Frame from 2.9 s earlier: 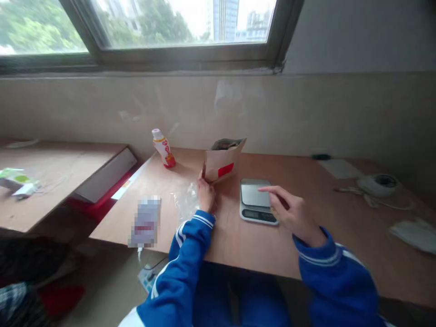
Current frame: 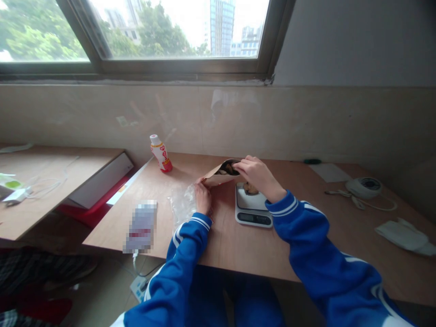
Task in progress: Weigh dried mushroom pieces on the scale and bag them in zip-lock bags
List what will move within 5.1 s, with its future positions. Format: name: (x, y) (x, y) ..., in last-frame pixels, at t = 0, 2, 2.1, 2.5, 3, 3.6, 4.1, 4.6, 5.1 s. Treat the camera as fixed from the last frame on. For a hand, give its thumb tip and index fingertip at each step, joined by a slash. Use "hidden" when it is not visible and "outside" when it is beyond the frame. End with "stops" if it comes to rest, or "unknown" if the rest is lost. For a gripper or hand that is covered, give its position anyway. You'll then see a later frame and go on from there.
tan dried mushroom piece with dark edge: hidden (242, 182) (259, 184) (255, 196) hidden hidden hidden hidden hidden
pale dried mushroom piece: hidden hidden hidden hidden hidden hidden (235, 183) (255, 198) (247, 196)
left hand: (207, 187)/(203, 178) (210, 187)/(203, 174) (210, 187)/(202, 174) (210, 187)/(202, 174) (209, 189)/(204, 175) (209, 189)/(205, 175) (209, 188)/(202, 174) (210, 186)/(201, 173) (208, 178)/(200, 171)
right hand: (236, 168)/(234, 170) (248, 187)/(246, 179) (262, 190)/(261, 182) (252, 199)/(253, 194) (233, 187)/(234, 185) (240, 188)/(240, 189) (242, 189)/(241, 180) (258, 201)/(260, 198) (252, 200)/(248, 190)

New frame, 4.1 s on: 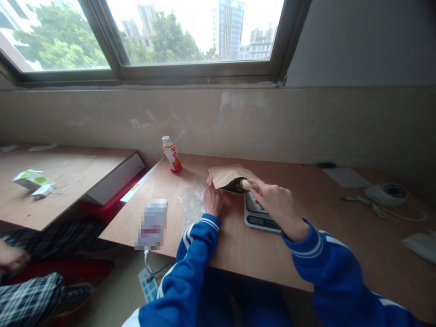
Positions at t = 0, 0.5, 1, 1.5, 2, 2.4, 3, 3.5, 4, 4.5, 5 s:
brown kraft paper pouch: (230, 178) (232, 177) (225, 174) (222, 174) (224, 180) stops
clear zip-lock bag with red seal: hidden hidden hidden (213, 215) (218, 220) (225, 226) (251, 222) (251, 213) (250, 200) (249, 205) (242, 205)
tan dried mushroom piece with dark edge: hidden hidden hidden hidden (270, 201) (270, 201) (270, 201) (270, 201) (270, 200) (272, 183) (235, 204)
pale dried mushroom piece: (246, 184) (266, 201) (257, 198) (257, 199) (257, 199) (257, 200) (257, 200) (257, 200) (257, 200) (257, 200) (252, 198)
left hand: (218, 189)/(211, 175) (219, 187)/(210, 174) (217, 180)/(210, 172) (211, 192)/(214, 192) unknown
right hand: (253, 191)/(251, 182) (269, 205)/(270, 202) (263, 203)/(258, 193) (230, 179)/(230, 169) (232, 201)/(228, 190) (238, 222)/(240, 214) (252, 219)/(254, 222) (266, 210)/(268, 216) (266, 203)/(265, 195) (274, 188)/(270, 184) (255, 202)/(251, 194)

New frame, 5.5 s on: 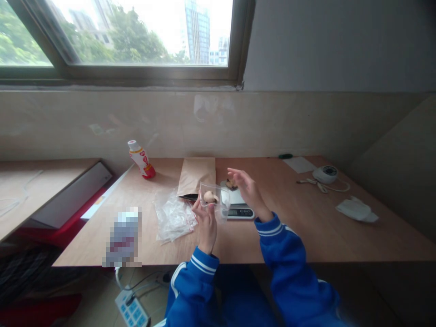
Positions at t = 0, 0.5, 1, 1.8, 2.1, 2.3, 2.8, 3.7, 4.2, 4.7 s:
clear zip-lock bag with red seal: (215, 201) (213, 201) (212, 200) (215, 203) (228, 211) (229, 215) (230, 211) (240, 220) (239, 224) (232, 224)
brown dried mushroom piece: (232, 184) (235, 179) (210, 196) (209, 196) hidden hidden hidden hidden hidden hidden
left hand: (209, 204)/(200, 197) (207, 206)/(198, 201) (206, 206)/(196, 201) (218, 213)/(197, 204) (208, 206)/(206, 198) (218, 209)/(222, 204) (210, 203)/(217, 206) (212, 207)/(216, 208) (210, 212)/(213, 215) (203, 208)/(205, 212)
right hand: (235, 177)/(229, 170) (233, 181)/(234, 176) (241, 182)/(233, 180) (240, 200)/(235, 200) (255, 199)/(250, 200) (250, 203)/(245, 200) (257, 198)/(250, 199) (264, 205)/(258, 205) (263, 208)/(258, 208) (255, 210)/(252, 209)

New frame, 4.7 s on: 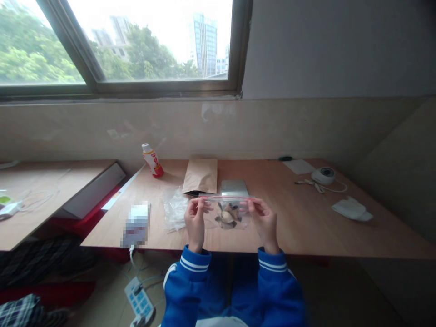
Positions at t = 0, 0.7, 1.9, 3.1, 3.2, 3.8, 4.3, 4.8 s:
clear zip-lock bag with red seal: (227, 213) (231, 203) (230, 206) (227, 210) (228, 210) (225, 212) (226, 210) (257, 202)
left hand: (203, 199)/(205, 203) (213, 195)/(213, 195) (219, 200)/(219, 200) (219, 202)/(220, 202) (220, 202)/(221, 201) (222, 203)/(223, 204) (224, 200)/(225, 201) (213, 188)/(216, 187)
right hand: (247, 202)/(245, 202) (245, 194)/(245, 192) (242, 196)/(239, 197) (238, 200)/(235, 202) (236, 200)/(233, 202) (231, 203)/(229, 204) (228, 200)/(227, 201) (263, 193)/(261, 198)

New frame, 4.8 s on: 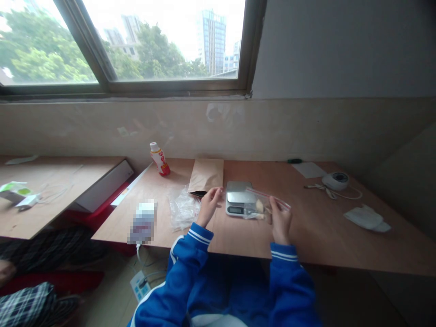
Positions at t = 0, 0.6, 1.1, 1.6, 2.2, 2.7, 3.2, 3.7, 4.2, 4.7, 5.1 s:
clear zip-lock bag with red seal: (264, 206) (289, 210) (280, 197) stops
dark curved dried mushroom piece: hidden hidden hidden hidden (252, 185) (237, 187) stops
brown dried mushroom piece: hidden hidden hidden hidden hidden hidden hidden (226, 200) (247, 190) stops
left hand: (220, 190)/(222, 188) (201, 183)/(205, 179) (212, 176)/(214, 174) (213, 180)/(215, 176) (210, 175)/(212, 172) (212, 176)/(213, 173) (210, 183)/(213, 179) (211, 181)/(213, 178) (211, 179)/(213, 176) (211, 186)/(213, 182) (212, 187)/(214, 183)
right hand: (270, 197)/(268, 201) (271, 204)/(282, 198) (214, 194)/(205, 193) (213, 193)/(209, 197) (259, 194)/(255, 191) (247, 194)/(242, 189) (214, 195)/(213, 193) (225, 202)/(230, 202) (243, 194)/(243, 194) unknown

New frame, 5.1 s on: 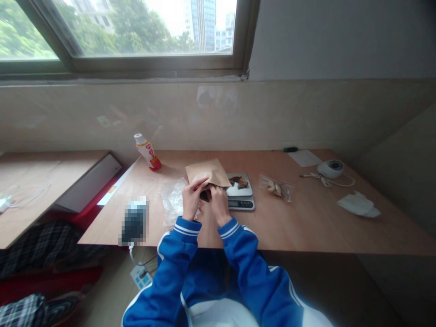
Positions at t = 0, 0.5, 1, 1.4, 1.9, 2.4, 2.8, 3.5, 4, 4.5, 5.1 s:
small dark dried mushroom piece: hidden hidden hidden hidden hidden hidden (210, 194) (246, 188) (246, 188) (239, 184) (230, 179)
right hand: (209, 191)/(206, 189) (236, 191)/(237, 190) (247, 194)/(244, 189) (256, 223)/(251, 221) (253, 223)/(248, 222) (210, 195)/(204, 189) (214, 198)/(208, 192) (249, 199)/(247, 192) (259, 208)/(252, 206) (233, 186)/(233, 176) (231, 190)/(227, 186)

